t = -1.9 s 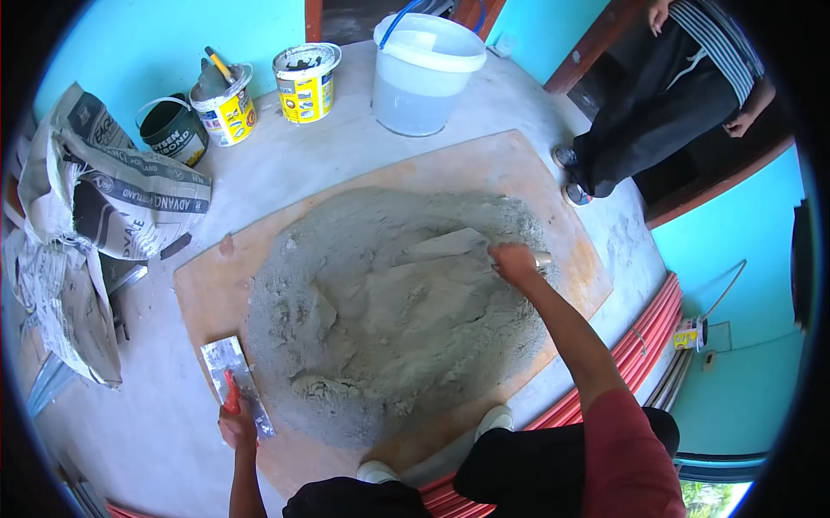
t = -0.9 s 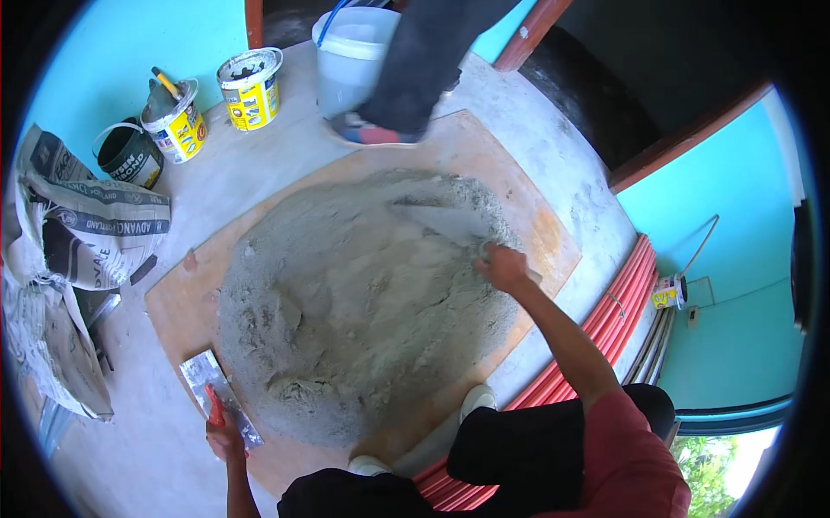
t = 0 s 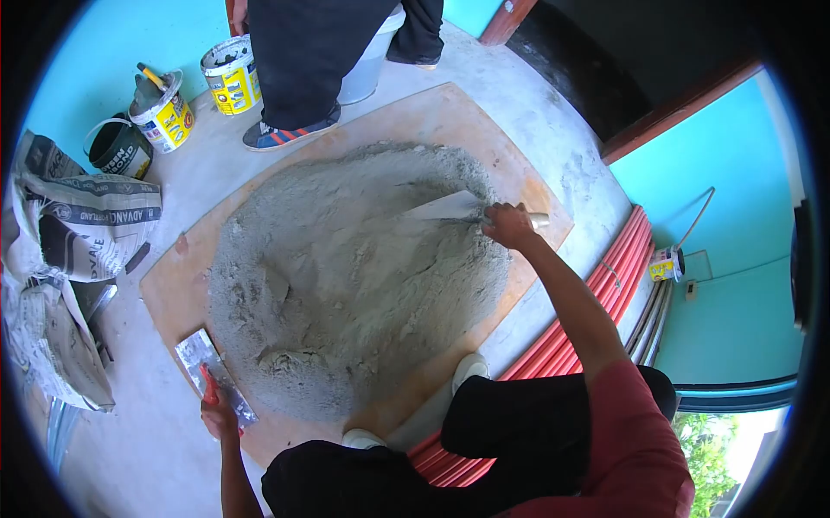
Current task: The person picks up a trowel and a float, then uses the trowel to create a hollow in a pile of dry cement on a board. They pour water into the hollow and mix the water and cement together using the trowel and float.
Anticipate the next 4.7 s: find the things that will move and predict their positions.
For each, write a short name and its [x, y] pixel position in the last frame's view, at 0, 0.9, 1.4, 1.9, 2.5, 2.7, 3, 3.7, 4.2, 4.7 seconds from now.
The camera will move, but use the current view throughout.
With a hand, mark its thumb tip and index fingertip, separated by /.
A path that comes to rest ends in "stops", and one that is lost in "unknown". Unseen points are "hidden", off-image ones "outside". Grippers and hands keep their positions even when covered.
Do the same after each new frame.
pointed steel trowel with wooden handle: [464, 208] [356, 289] [349, 264] [326, 314] [318, 302] [353, 292] [345, 245] [440, 217] [534, 175] [467, 245]
rectangular metal float with red handle: [215, 379] [213, 381] [212, 382] [211, 384] [212, 384] [212, 384] [211, 382] [213, 382] [189, 376] [318, 237]
left hand: [219, 387]/[214, 393] [219, 389]/[210, 400] [220, 390]/[211, 400] [220, 389]/[211, 401] [220, 390]/[212, 402] [219, 390]/[211, 401] [219, 390]/[210, 401] [219, 391]/[210, 400] [194, 386]/[187, 391] [327, 260]/[291, 260]
right hand: [484, 229]/[490, 218] [403, 309]/[413, 294] [373, 290]/[389, 280] [321, 350]/[343, 350] [363, 344]/[371, 324] [389, 307]/[395, 288] [377, 264]/[385, 248] [448, 243]/[459, 231] [546, 208]/[549, 184] [504, 288]/[503, 267]

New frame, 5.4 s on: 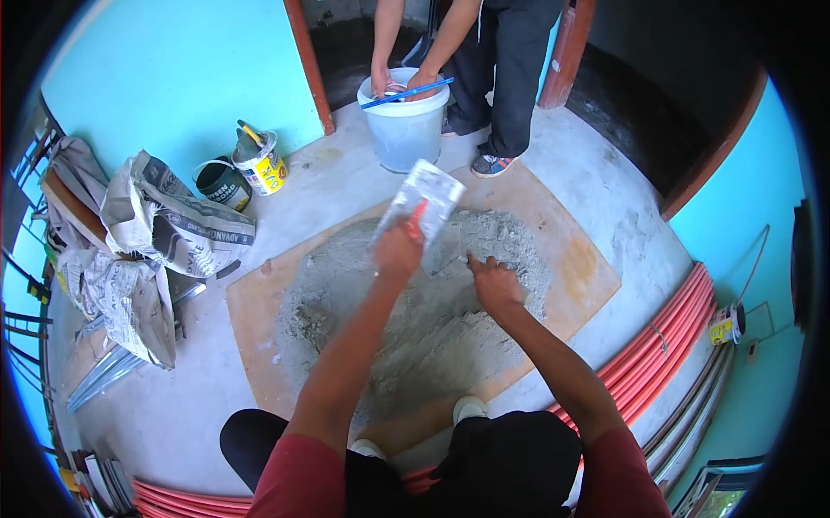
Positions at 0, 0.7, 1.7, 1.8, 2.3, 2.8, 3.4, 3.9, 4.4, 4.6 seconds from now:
pointed steel trowel with wooden handle: [451, 253] [453, 256] [442, 287] [445, 290] [429, 338] [438, 299] [422, 286] [497, 311] [521, 327] [520, 328]
rectangular metal float with red handle: [416, 216] [425, 229] [400, 229] [425, 244] [382, 271] [375, 292] [354, 302] [209, 315] [226, 286] [244, 299]
left hand: [419, 232]/[403, 227] [427, 247]/[414, 242] [400, 248]/[390, 240] [417, 259]/[407, 251] [366, 265]/[385, 264] [357, 290]/[376, 285] [340, 305]/[354, 293] [195, 298]/[200, 306] [216, 277]/[222, 285] [234, 288]/[245, 296]
right hand: [483, 278]/[474, 256] [480, 279]/[474, 260] [439, 294]/[442, 299] [438, 288]/[440, 292] [451, 383]/[459, 367] [443, 338]/[451, 321] [430, 320]/[432, 304] [512, 367]/[522, 361] [518, 386]/[530, 389] [518, 390]/[531, 391]

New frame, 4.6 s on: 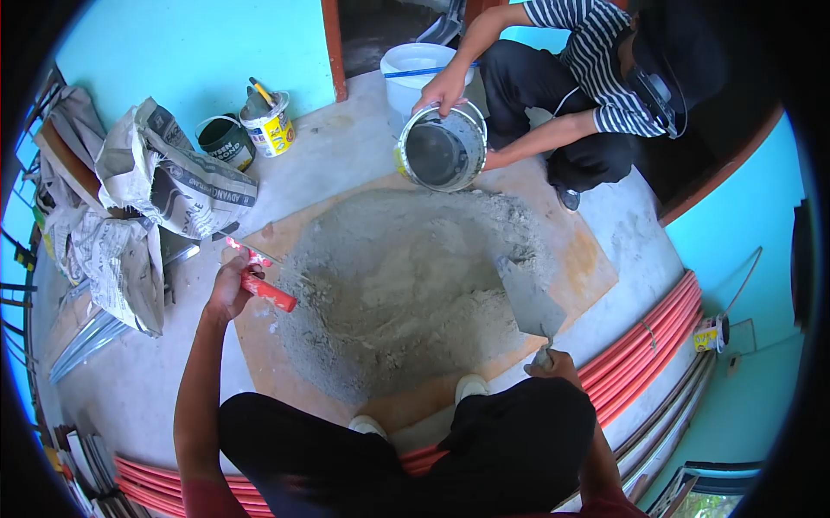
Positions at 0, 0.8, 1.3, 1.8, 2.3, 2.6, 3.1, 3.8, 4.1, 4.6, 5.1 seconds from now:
pointed steel trowel with wooden handle: [536, 308] [535, 292] [531, 292] [528, 293] [526, 288] [529, 283] [516, 259] [468, 257] [482, 256] [433, 263] [411, 246]
rectangular metal float with red handle: [253, 260] [253, 247] [251, 256] [255, 264] [247, 267] [248, 268] [191, 255] [181, 325] stops
left hand: [243, 248]/[254, 257] [240, 247]/[249, 248] [249, 262]/[252, 259] [251, 270]/[253, 265] [242, 269]/[247, 266] [242, 269]/[249, 265] [206, 253]/[206, 253] [180, 322]/[178, 321] [179, 329]/[177, 329] stops
right hand: [531, 368]/[541, 371] [529, 344]/[541, 348] [521, 346]/[531, 351] [522, 339]/[533, 345] [519, 333]/[528, 339] [529, 324]/[532, 329] [517, 282]/[523, 283] [466, 285]/[476, 285] [485, 287]/[496, 282] [444, 290]/[452, 283] [429, 274]/[432, 269]

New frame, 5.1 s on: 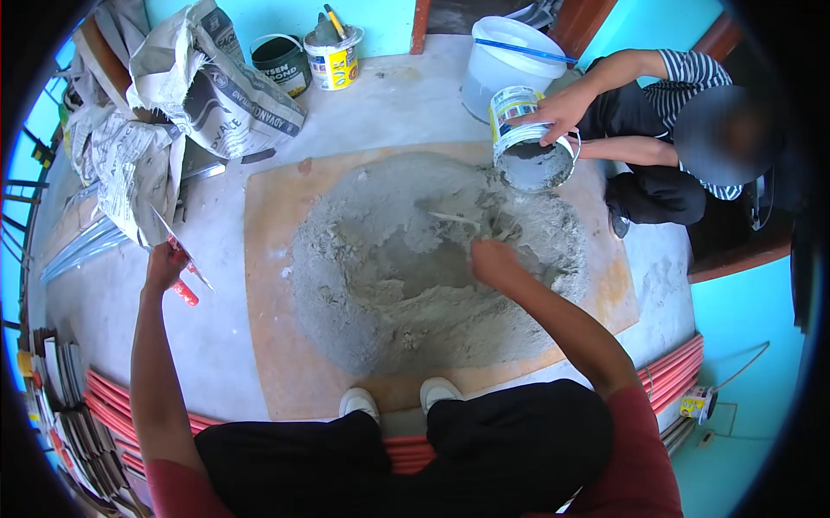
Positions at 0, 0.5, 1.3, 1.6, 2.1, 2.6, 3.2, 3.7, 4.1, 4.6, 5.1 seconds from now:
pointed steel trowel with wooden handle: [464, 224] [528, 254] [489, 210] [463, 246] [439, 213] [464, 207] [480, 266] [509, 271] [513, 290] [535, 290] [540, 293]
right hand: [475, 260]/[479, 255] [523, 285]/[534, 279] [489, 247]/[498, 245] [473, 283]/[480, 279] [463, 247]/[463, 241] [485, 245]/[487, 238] [510, 309]/[518, 297] [530, 308]/[541, 303] [540, 321]/[548, 316] [560, 322]/[570, 315] [570, 322]/[576, 318]

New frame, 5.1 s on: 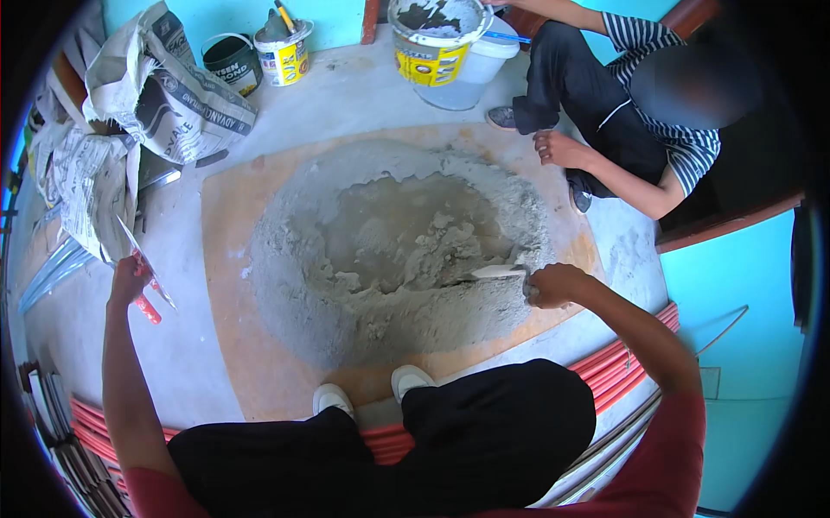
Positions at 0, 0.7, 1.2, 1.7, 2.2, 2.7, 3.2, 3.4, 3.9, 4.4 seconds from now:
pointed steel trowel with wooden handle: [503, 272] [517, 240] [513, 231] [521, 247] [514, 240] [506, 231] [482, 235] [470, 217] [462, 219] [458, 234]
rectangular metal float with red handle: [144, 267] [142, 266] [143, 267] [150, 259] [147, 263] [148, 268] [151, 278] [152, 278] [157, 274] [175, 250]
left hand: [147, 274]/[144, 269] [144, 273]/[140, 270] [143, 272]/[141, 270] [151, 267]/[146, 263] [150, 271]/[145, 266] [150, 275]/[147, 271] [155, 286]/[150, 280] [156, 287]/[151, 280] [161, 283]/[156, 277] [183, 257]/[176, 255]
right hand: [537, 299]/[543, 295] [512, 261]/[520, 272] [512, 258]/[522, 264] [521, 274]/[531, 285] [518, 267]/[527, 272] [510, 263]/[518, 260] [485, 268]/[495, 264] [469, 250]/[480, 245] [460, 253]/[471, 246] [453, 268]/[467, 263]

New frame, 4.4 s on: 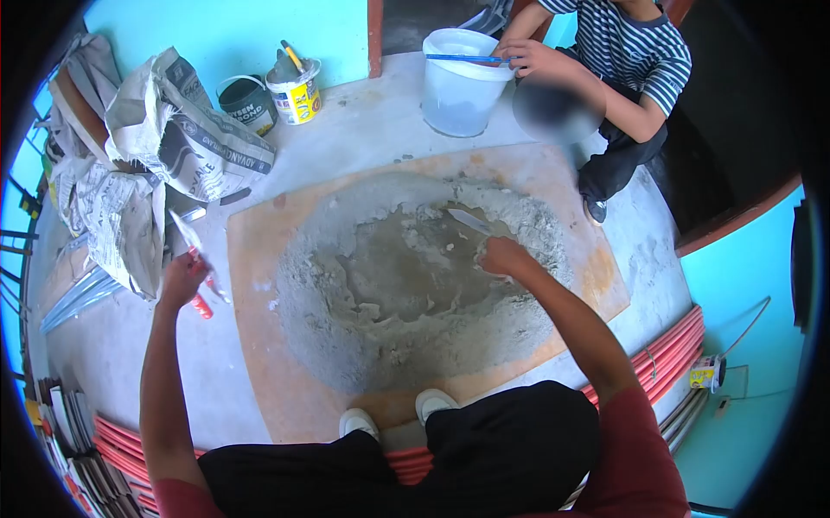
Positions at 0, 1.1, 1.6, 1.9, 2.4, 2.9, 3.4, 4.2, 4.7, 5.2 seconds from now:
pointed steel trowel with wooden handle: [477, 227] [496, 291] [501, 279] [503, 253] [517, 264] [513, 270] [486, 305] [508, 272] [509, 257] [528, 273]
rectangular metal float with red handle: [198, 263] [411, 212] [420, 198] [441, 198] [428, 203] [416, 216] [416, 252] [377, 209] [221, 279] [192, 315]
left hand: [205, 269]/[199, 268] [414, 218]/[411, 203] [422, 210]/[420, 193] [439, 215]/[439, 191] [434, 216]/[433, 195] [424, 227]/[421, 210] [411, 239]/[426, 241] [388, 244]/[366, 183] [220, 277]/[222, 263] [193, 306]/[177, 289]
right hand: [479, 260]/[492, 256] [505, 317]/[496, 327] [508, 316]/[503, 319] [534, 296]/[530, 266] [552, 304]/[541, 271] [552, 307]/[544, 278] [485, 359]/[494, 343] [504, 333]/[515, 334] [521, 307]/[529, 289] [538, 325]/[547, 319]

